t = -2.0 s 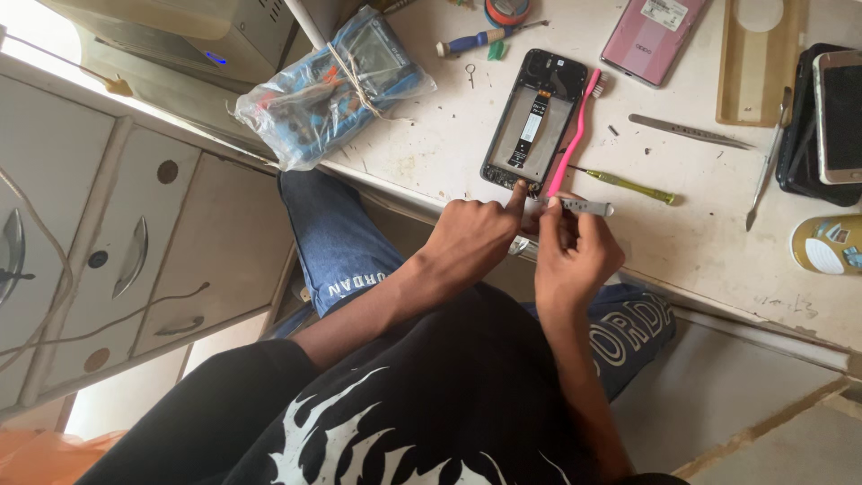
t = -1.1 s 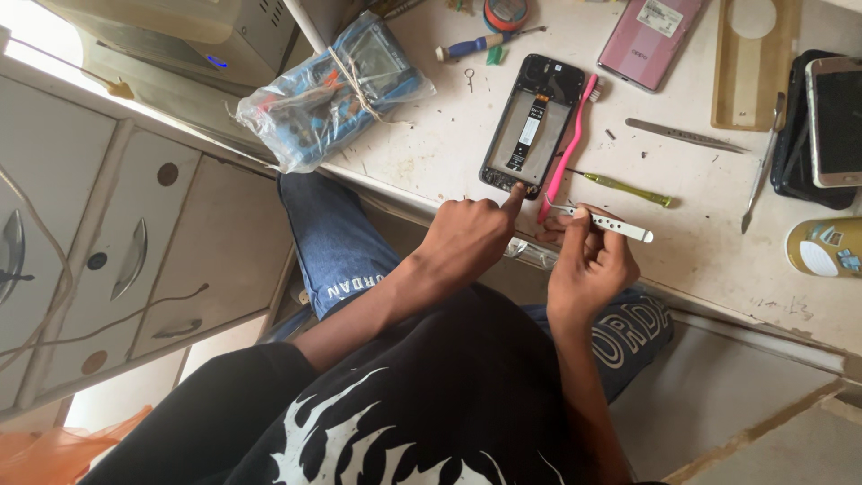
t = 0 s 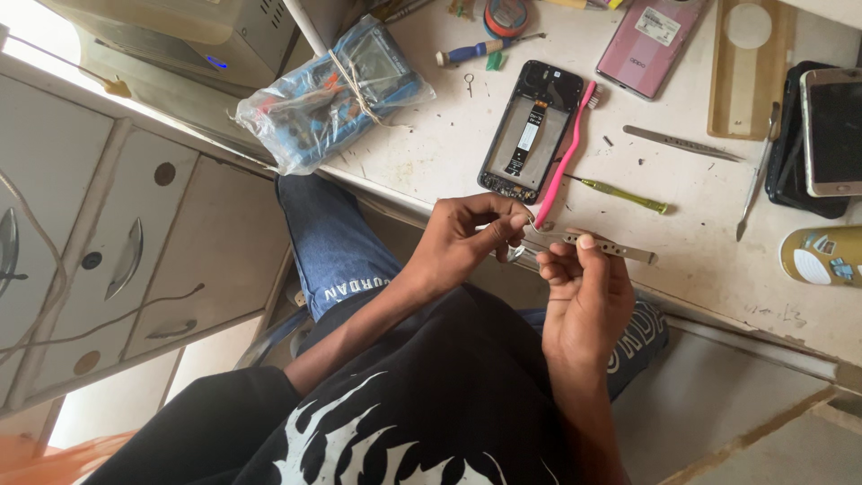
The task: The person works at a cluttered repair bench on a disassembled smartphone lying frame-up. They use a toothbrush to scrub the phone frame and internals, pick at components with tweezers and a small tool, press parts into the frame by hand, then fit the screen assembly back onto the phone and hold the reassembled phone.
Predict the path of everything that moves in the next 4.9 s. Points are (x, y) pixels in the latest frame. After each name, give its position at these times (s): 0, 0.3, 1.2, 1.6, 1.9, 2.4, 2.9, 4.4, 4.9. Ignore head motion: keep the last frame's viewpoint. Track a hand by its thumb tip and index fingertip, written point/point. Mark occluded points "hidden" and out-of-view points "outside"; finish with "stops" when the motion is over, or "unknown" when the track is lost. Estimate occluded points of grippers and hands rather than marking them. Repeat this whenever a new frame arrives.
curved metal tweezers: (599, 245) (603, 249) (573, 301) (580, 305) (586, 304) (618, 287) (600, 283) (538, 212) (534, 208)
left hand: (518, 220)/(528, 223) (519, 217)/(527, 215) (514, 219)/(522, 218) (514, 225)/(519, 216) (510, 229)/(518, 224) (508, 228)/(524, 234) (505, 241)/(513, 241) (476, 211)/(495, 183) (472, 221)/(498, 189)
right hand: (589, 241)/(577, 234) (589, 243)/(580, 234) (558, 267)/(554, 239) (560, 269)/(546, 241) (561, 268)/(551, 245) (585, 262)/(579, 247) (564, 266)/(560, 253) (526, 214)/(529, 204) (522, 216)/(524, 205)

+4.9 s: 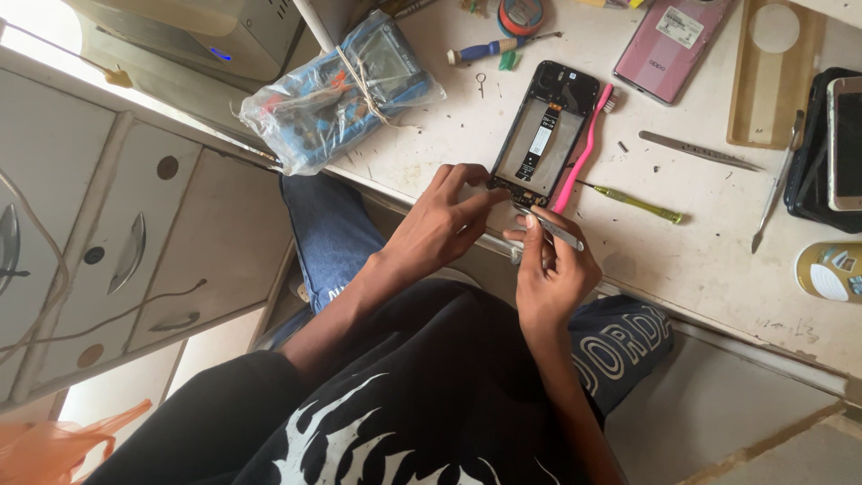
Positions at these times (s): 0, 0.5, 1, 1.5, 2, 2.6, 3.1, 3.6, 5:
curved metal tweezers: (551, 226) (545, 228) (536, 242) (621, 266) (569, 277) stops
green precision screwdriver: (630, 201) (630, 201) (630, 201) (630, 201) (645, 166) (646, 157) (563, 204) stops
left hand: (479, 221)/(507, 190) (479, 222)/(509, 189) (481, 219)/(508, 189) (477, 217)/(507, 189) (473, 217)/(506, 188) (475, 218)/(507, 190) (469, 219)/(503, 190) (469, 223)/(502, 192) (460, 214)/(496, 193)
right hand: (531, 219)/(532, 207) (527, 218)/(530, 207) (519, 231)/(526, 215) (615, 252)/(629, 232) (652, 231)/(668, 198) (660, 174)/(667, 171) (564, 205)/(571, 197) (564, 200)/(569, 196) (567, 198)/(571, 196)

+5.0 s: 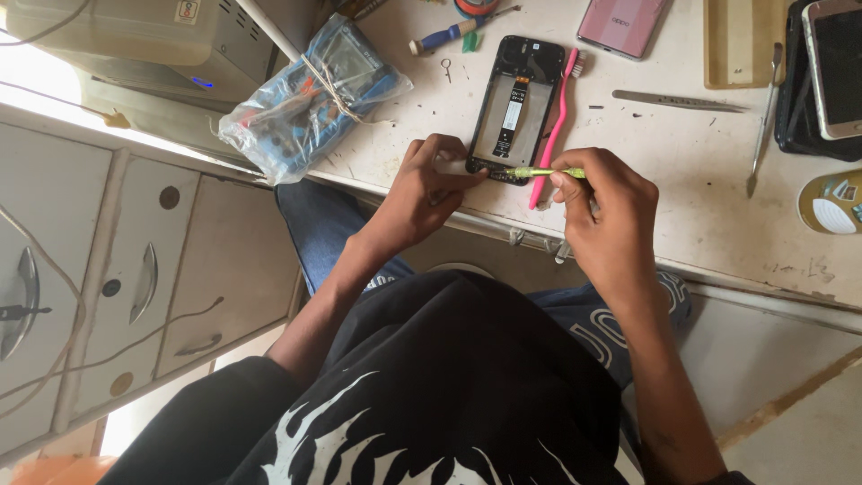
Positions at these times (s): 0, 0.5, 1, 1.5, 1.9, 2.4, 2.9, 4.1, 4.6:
green precision screwdriver: (539, 172) (540, 169) (542, 164) (536, 162) (531, 162) (526, 164) (526, 165) (520, 167) (509, 170)
left hand: (455, 204)/(487, 177) (456, 200)/(485, 178) (479, 219)/(496, 186) (484, 217)/(497, 179) stops
right hand: (555, 170)/(559, 167) (554, 168)/(559, 163) (558, 164)/(562, 157) (547, 158)/(555, 150) (543, 161)/(547, 152) (542, 164)/(544, 152) (546, 165)/(545, 152) (542, 165)/(535, 158) (523, 174)/(521, 163)

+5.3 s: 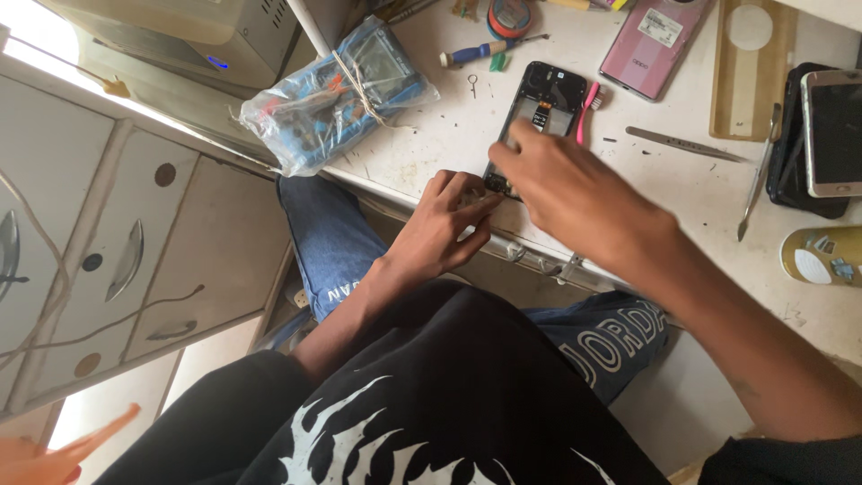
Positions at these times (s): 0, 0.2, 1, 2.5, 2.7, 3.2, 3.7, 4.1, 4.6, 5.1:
black disassembled phone frame: (541, 119) (540, 120) (535, 121) (518, 137) stops
left hand: (483, 229)/(503, 198) (484, 227)/(501, 197) (477, 224)/(489, 203) (463, 228)/(475, 209) (462, 227)/(475, 205) (466, 228)/(474, 210) (463, 229)/(476, 205) (458, 232)/(475, 205) (466, 225)/(474, 206) (464, 225)/(473, 205)
right hand: (525, 180)/(509, 165) (528, 183)/(529, 179) (501, 191)/(505, 171) (491, 211)/(485, 194) (494, 211)/(486, 194) (483, 210)/(483, 199) (480, 207)/(473, 196) (475, 209)/(468, 197) (482, 205)/(479, 192) (476, 207)/(470, 191)

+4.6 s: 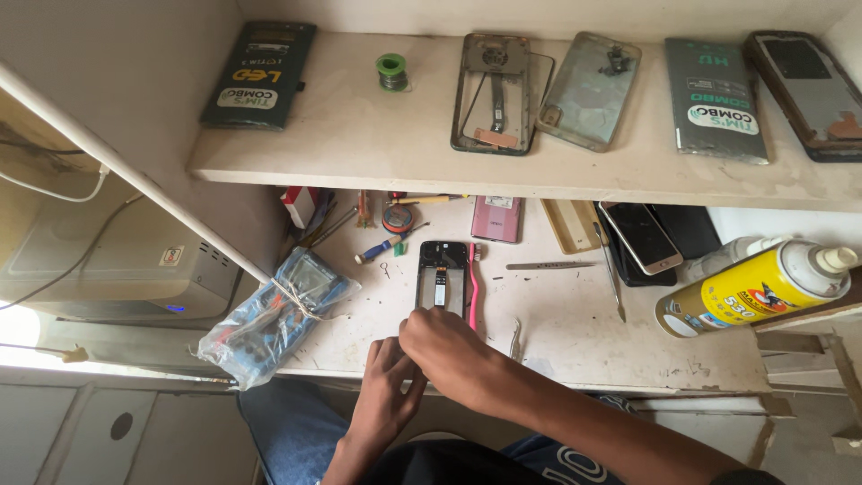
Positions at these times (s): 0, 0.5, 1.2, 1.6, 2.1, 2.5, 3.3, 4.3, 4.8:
left hand: (422, 376)/(424, 356) (421, 377)/(422, 356) (420, 385)/(423, 360) (420, 380)/(423, 354) (418, 380)/(421, 356) (417, 382)/(422, 357) (419, 387)/(424, 357) (426, 365)/(434, 342) (422, 370)/(428, 346)
right hand: (429, 353)/(423, 343) (424, 357)/(415, 345) (426, 358)/(414, 341) (425, 359)/(412, 343) (423, 358)/(412, 342) (422, 359)/(410, 342) (420, 357)/(408, 344) (452, 337)/(449, 331) (448, 343)/(442, 326)

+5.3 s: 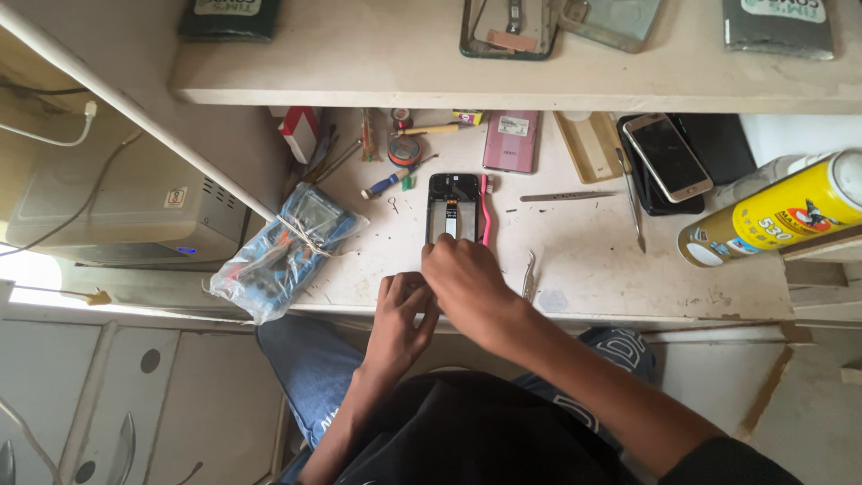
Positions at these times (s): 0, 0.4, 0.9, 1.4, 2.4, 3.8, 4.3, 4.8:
green precision screwdriver: hidden hidden (509, 244) (541, 294) (586, 260) (582, 252) stops
left hand: (433, 307)/(436, 289) (434, 308)/(440, 283) (438, 307)/(444, 279) (438, 308)/(447, 276) (435, 294)/(433, 261) (437, 291)/(426, 272) (434, 295)/(413, 272) (429, 294)/(409, 270)
right hand: (449, 283)/(442, 266) (466, 277)/(455, 265) (507, 249)/(511, 254) (540, 304)/(531, 289) (594, 284)/(590, 257) (607, 161)/(607, 164) (606, 160)/(613, 159) (614, 152)/(621, 159)

